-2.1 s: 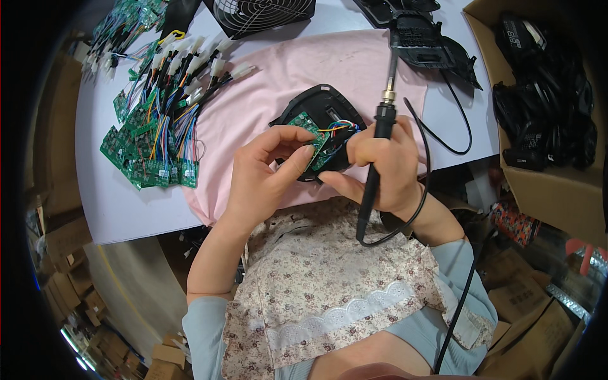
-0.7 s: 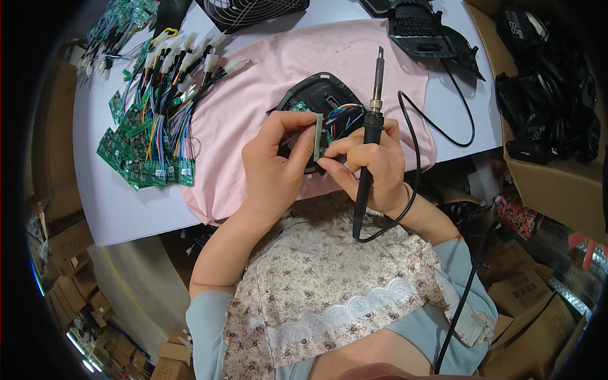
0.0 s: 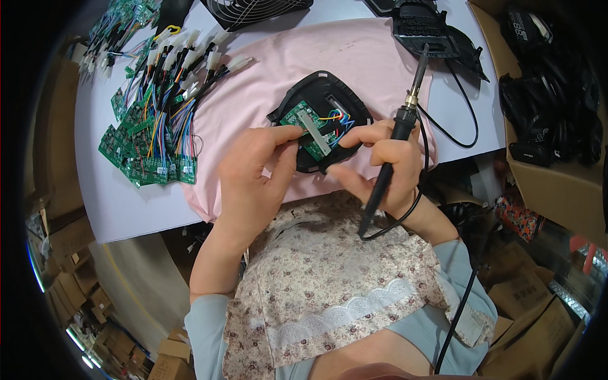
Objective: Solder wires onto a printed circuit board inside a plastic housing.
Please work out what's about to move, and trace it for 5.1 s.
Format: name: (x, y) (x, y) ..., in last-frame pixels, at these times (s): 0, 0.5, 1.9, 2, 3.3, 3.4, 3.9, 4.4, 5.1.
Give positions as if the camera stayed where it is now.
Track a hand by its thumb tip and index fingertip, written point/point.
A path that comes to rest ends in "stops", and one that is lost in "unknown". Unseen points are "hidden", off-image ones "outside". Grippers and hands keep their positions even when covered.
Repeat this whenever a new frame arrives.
black soldering iron: (398, 141) (398, 127) (379, 117) (377, 118) (328, 118) (329, 117) (329, 118) (377, 112) (365, 127)
black plastic housing: (321, 119) (311, 129) (306, 136) (306, 136) (300, 140) (301, 139) (300, 138) (314, 141) (307, 135)
green circuit board with colored wires: (306, 126) (297, 130) (289, 142) (289, 142) (294, 156) (294, 154) (296, 153) (304, 155) (295, 149)
narrow white-backed circuit strip: (314, 132) (343, 111) (289, 127) (288, 128) (299, 123) (299, 123) (304, 122) (314, 132) (295, 120)
left hand: (289, 147)/(291, 130) (258, 174)/(264, 159) (300, 174)/(294, 168) (300, 166)/(295, 161) (286, 143)/(288, 126) (290, 140)/(289, 123) (288, 133)/(298, 109) (297, 136)/(302, 123) (281, 123)/(291, 113)
right hand: (332, 166)/(369, 159) (353, 124)/(374, 122) (324, 139)/(352, 132) (323, 140)/(351, 133) (310, 147)/(310, 132) (310, 146)/(310, 134) (316, 142)/(313, 133) (342, 124)/(358, 114) (340, 142)/(346, 122)

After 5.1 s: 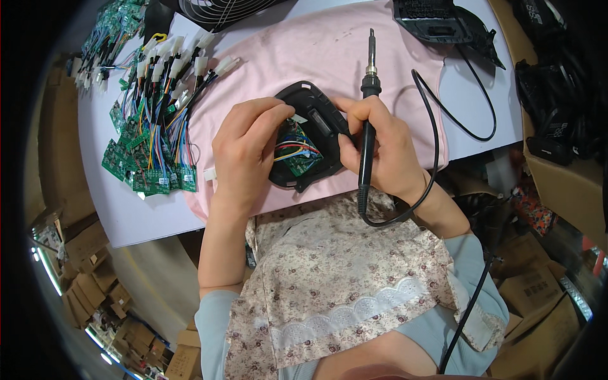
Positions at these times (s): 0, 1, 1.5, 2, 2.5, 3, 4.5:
black soldering iron: (369, 123) (367, 122) (367, 122) (370, 126) (375, 89) (426, 56) (433, 98)
black plastic housing: (306, 135) (305, 133) (304, 132) (302, 133) (298, 98) (306, 93) hidden
green circuit board with colored wires: (295, 149) (296, 151) (295, 143) (289, 142) (284, 108) (284, 98) hidden
narrow white-backed circuit strip: (295, 117) (294, 110) (302, 113) (315, 127) (312, 82) (318, 83) hidden
left hand: (279, 123)/(287, 113) (288, 123)/(286, 112) (301, 131)/(300, 122) (316, 152)/(317, 128) (306, 116)/(316, 93) (309, 117)/(313, 99) unknown
right hand: (341, 141)/(347, 120) (339, 139)/(346, 123) (339, 141)/(346, 122) (343, 145)/(348, 126) (341, 99)/(351, 86) (475, 64)/(424, 43) (404, 87)/(424, 88)

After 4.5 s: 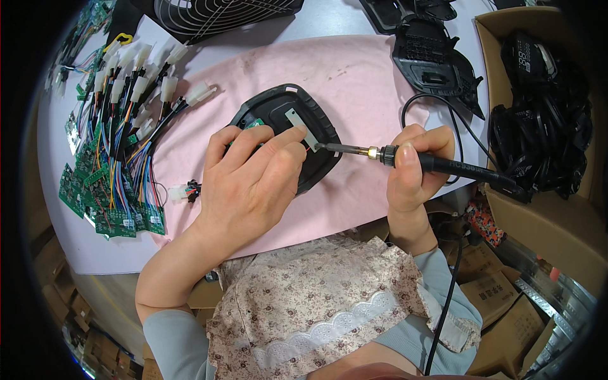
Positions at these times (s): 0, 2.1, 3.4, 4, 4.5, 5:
black soldering iron: (423, 161) (422, 163) (408, 129) stops
right hand: (397, 148)/(414, 147) (397, 150)/(414, 150) (385, 117)/(400, 119) stops

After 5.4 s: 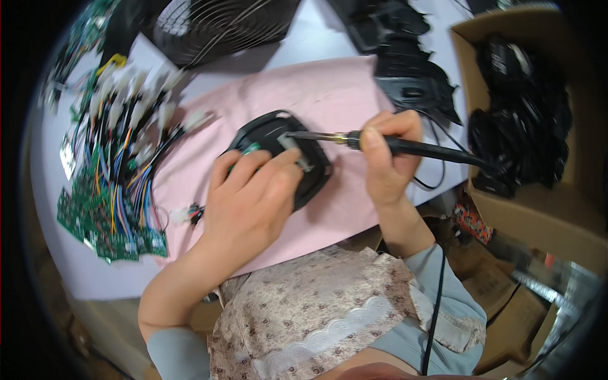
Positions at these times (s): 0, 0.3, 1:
black soldering iron: (389, 144) (468, 163) (452, 105)
black plastic housing: (280, 160) (288, 175) (87, 280)
green circuit board with colored wires: (252, 152) (273, 186) (97, 275)
left hand: (283, 191)/(294, 175) (263, 170)/(278, 138) (86, 303)/(73, 289)
right hand: (365, 135)/(380, 132) (460, 127)/(460, 112) (435, 85)/(442, 83)

